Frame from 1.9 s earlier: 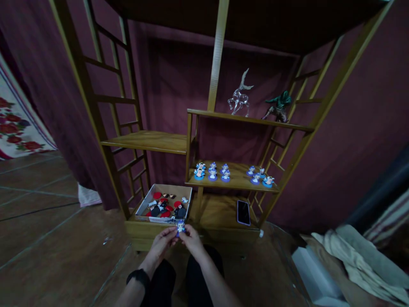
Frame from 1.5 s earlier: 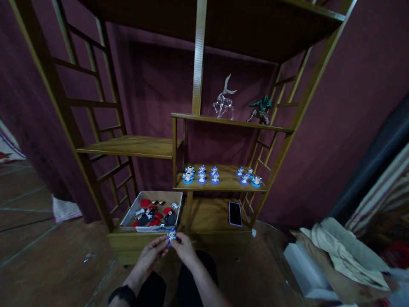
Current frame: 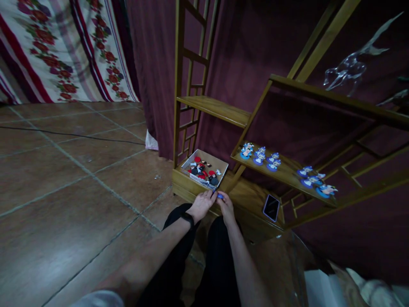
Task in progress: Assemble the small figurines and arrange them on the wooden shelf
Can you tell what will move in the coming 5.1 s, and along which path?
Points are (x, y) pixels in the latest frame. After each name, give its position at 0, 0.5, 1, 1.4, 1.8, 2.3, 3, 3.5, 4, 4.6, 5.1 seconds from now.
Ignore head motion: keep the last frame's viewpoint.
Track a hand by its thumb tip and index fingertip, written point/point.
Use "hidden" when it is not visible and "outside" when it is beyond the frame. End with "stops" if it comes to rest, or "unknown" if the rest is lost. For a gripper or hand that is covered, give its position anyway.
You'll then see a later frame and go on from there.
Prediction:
small white-and-purple figurine on a purple base: (219, 196) (218, 197) (215, 196) (211, 192) (213, 192) (217, 195) (217, 195) (215, 195) (215, 195) (217, 197) (219, 199)

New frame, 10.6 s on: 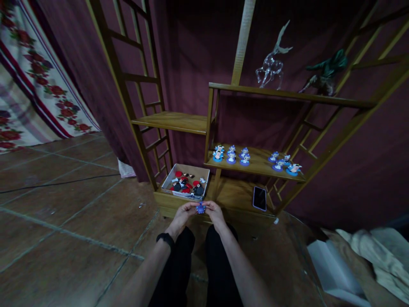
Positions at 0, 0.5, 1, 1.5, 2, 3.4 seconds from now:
small white-and-purple figurine on a purple base: (201, 208) (201, 206) (203, 206) (206, 208) (209, 209) (261, 153)
left hand: (198, 211)/(199, 205) (199, 207)/(200, 205) (203, 208)/(204, 206) (205, 208)/(206, 208) (205, 206)/(207, 206) (203, 204)/(203, 204)
right hand: (204, 209)/(203, 206) (203, 208)/(202, 205) (204, 207)/(204, 207) (206, 207)/(205, 201) (210, 208)/(210, 203) (264, 155)/(260, 151)

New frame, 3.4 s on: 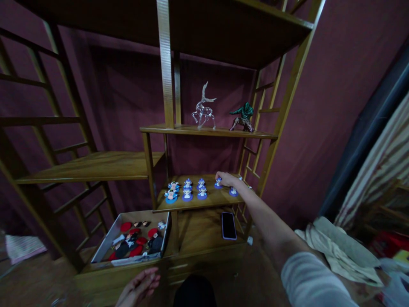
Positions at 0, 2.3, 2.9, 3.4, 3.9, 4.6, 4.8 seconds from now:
round red figurine base: hidden hidden hidden hidden hidden (137, 237) (118, 239)
left hand: (154, 276)/(158, 272) (157, 279)/(161, 274) (158, 277)/(161, 274) (143, 280)/(143, 279) (117, 247)/(116, 244) (116, 239)/(115, 237) (118, 237)/(120, 237)
right hand: (221, 184)/(217, 180) (237, 193)/(232, 190) (222, 183)/(219, 179) (168, 255)/(165, 255) (150, 244)/(146, 246) (138, 235)/(138, 237) (120, 239)/(117, 238)

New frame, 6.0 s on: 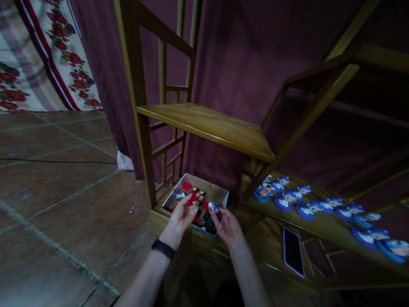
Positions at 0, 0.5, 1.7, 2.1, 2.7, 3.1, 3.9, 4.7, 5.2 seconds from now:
small white figurine with a purple hat: (213, 207) (212, 200) (212, 203) (211, 204) (208, 207) (209, 208) (230, 276) (225, 280) (225, 278)
round red figurine base: (192, 200) (200, 201) (202, 202) (202, 203) (201, 207) (203, 208) (223, 283) (217, 287) (217, 285)
left hand: (193, 196)/(198, 194) (197, 195)/(205, 194) (199, 193)/(208, 196) (198, 192)/(209, 195) (200, 193)/(210, 198) (204, 197)/(211, 204) (228, 289)/(222, 283) (222, 292)/(220, 288) (221, 289)/(217, 286)
right hand: (219, 209)/(218, 206) (216, 204)/(216, 198) (211, 204)/(211, 200) (209, 205)/(209, 201) (207, 208)/(206, 202) (209, 211)/(208, 205) (231, 283)/(226, 271) (226, 290)/(222, 276) (225, 288)/(220, 275)

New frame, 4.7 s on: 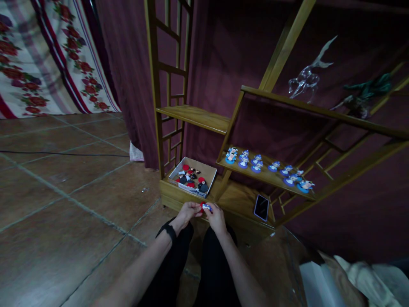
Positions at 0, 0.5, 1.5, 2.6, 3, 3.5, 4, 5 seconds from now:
small white figurine with a purple hat: (207, 207) (207, 206) (206, 203) (207, 203) (208, 202) (205, 201) (201, 195) (200, 197)
left hand: (204, 208)/(203, 209) (204, 209)/(202, 208) (204, 207)/(204, 206) (205, 209)/(206, 205) (206, 209)/(207, 204) (205, 209)/(204, 202) (201, 205)/(199, 199) (200, 206)/(198, 199)
right hand: (206, 209)/(205, 204) (206, 208)/(204, 204) (207, 205)/(206, 207) (206, 205)/(207, 207) (209, 206)/(208, 205) (221, 203)/(217, 200) (278, 156)/(280, 156) (277, 170)/(271, 167)

